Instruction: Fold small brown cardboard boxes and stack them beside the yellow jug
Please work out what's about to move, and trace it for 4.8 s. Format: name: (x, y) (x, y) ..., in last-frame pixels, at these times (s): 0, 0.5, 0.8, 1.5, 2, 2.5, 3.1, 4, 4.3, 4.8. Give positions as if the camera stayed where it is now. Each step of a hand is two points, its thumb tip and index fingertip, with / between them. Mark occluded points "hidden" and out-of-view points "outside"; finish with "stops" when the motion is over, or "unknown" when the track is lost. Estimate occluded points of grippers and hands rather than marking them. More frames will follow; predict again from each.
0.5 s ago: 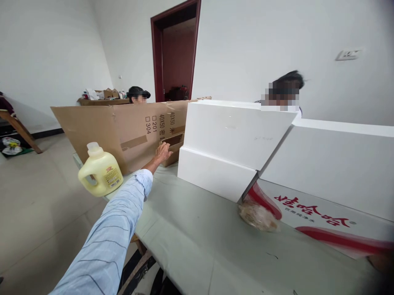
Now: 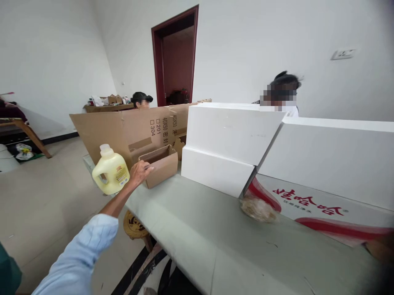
small brown cardboard box: (159, 166) (173, 214) (200, 267) (221, 284) outside (223, 289) outside outside stops
piece of clear tape: hidden hidden hidden hidden outside (229, 283) (223, 291) outside outside outside
left hand: (152, 167)/(150, 170) (150, 225)/(148, 230) (167, 262)/(162, 269) (168, 270)/(177, 239) (173, 285)/(193, 278) outside/(191, 241) outside/(187, 253) outside/(181, 261) stops

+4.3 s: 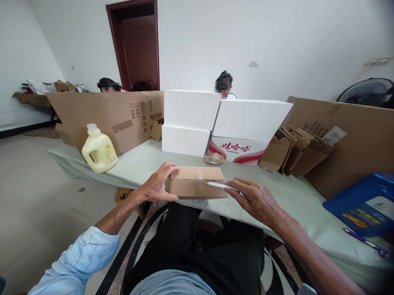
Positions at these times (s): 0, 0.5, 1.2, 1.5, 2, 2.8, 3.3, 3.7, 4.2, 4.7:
small brown cardboard box: (196, 183) (197, 183) (195, 184) (196, 184) (194, 185) (193, 189) (195, 192) (192, 193) stops
white utility knife: (222, 186) (219, 183) (226, 182) (245, 188) (249, 200) stops
left hand: (175, 198)/(181, 170) (175, 198)/(181, 170) (172, 198)/(178, 171) (172, 200)/(179, 172) (168, 198)/(177, 174) (184, 190)/(188, 178) (190, 181)/(193, 183) (190, 178)/(193, 182) (190, 177)/(191, 180) (190, 176)/(188, 180)
right hand: (227, 187)/(222, 187) (224, 184)/(223, 185) (232, 181)/(235, 186) (248, 189)/(247, 190) (211, 198)/(220, 165) (199, 196)/(204, 173) (205, 187)/(204, 184) (207, 183)/(203, 180) (206, 181)/(207, 170) (205, 181)/(207, 171)

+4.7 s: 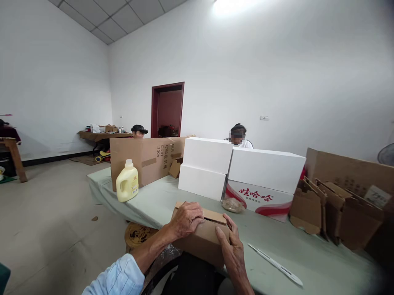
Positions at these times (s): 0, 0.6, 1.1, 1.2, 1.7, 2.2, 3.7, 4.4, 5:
small brown cardboard box: (203, 235) (200, 234) (200, 234) (200, 233) (202, 235) (199, 236) (194, 240) stops
piece of clear tape: hidden hidden hidden hidden (199, 221) (195, 220) (191, 225) (192, 223) (192, 229)
left hand: (203, 218)/(201, 222) (202, 218)/(200, 221) (200, 218)/(199, 222) (200, 218)/(199, 222) (201, 221)/(199, 228) (193, 218)/(191, 222) (195, 224)/(192, 229) (193, 226)/(195, 224) (190, 231)/(190, 233)
right hand: (218, 226)/(221, 216) (217, 225)/(220, 214) (216, 225)/(218, 216) (216, 225)/(218, 217) (217, 229)/(218, 218) (214, 237)/(212, 227) (212, 249)/(207, 251) stops

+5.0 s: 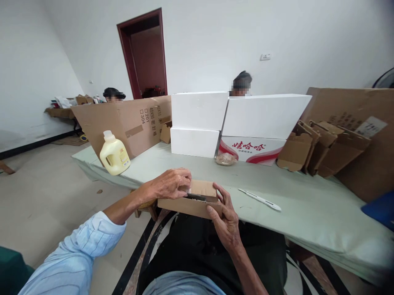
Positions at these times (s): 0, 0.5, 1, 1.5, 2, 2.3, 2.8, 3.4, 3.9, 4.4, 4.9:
piece of clear tape: (188, 189) (189, 187) (188, 186) (185, 173) (188, 189) (188, 191) hidden hidden hidden (185, 189) (182, 168)
left hand: (186, 191)/(186, 194) (189, 188)/(186, 195) (190, 185)/(185, 188) (184, 171)/(181, 174) (190, 182)/(189, 188) (189, 189)/(189, 195) (190, 191)/(187, 196) (189, 191)/(190, 196) (189, 192)/(187, 198) (187, 186)/(184, 190) (183, 165)/(178, 170)
right hand: (209, 205)/(205, 208) (210, 205)/(206, 206) (210, 207)/(206, 212) (210, 208)/(207, 211) (210, 208)/(206, 208) (210, 208)/(205, 207) (210, 208)/(205, 207) (210, 209)/(204, 210) (210, 210)/(205, 211) (209, 214)/(205, 215) (209, 201)/(208, 199)

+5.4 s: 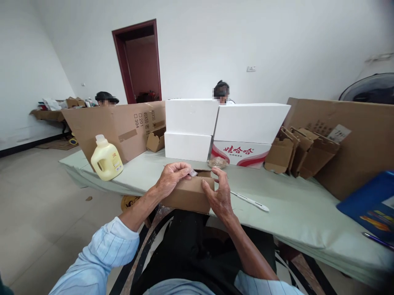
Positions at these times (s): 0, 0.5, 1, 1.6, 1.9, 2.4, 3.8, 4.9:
small brown cardboard box: (190, 193) (191, 195) (191, 196) (192, 187) (189, 183) (191, 183) (194, 181) (200, 192)
piece of clear tape: (193, 173) (195, 174) (197, 179) (231, 179) (235, 171) (222, 162) hidden hidden
left hand: (193, 169)/(190, 173) (196, 172)/(193, 177) (197, 176)/(195, 182) (186, 186)/(190, 175) (176, 183)/(179, 169) (178, 188)/(177, 179) (169, 173)/(169, 184) (181, 189)/(189, 182)
right hand: (205, 180)/(210, 170) (195, 177)/(194, 174) (198, 180)/(198, 184) (231, 174)/(231, 179) (235, 169)/(234, 174) (224, 163)/(221, 165) (221, 166)/(221, 164) (206, 182)/(214, 164)

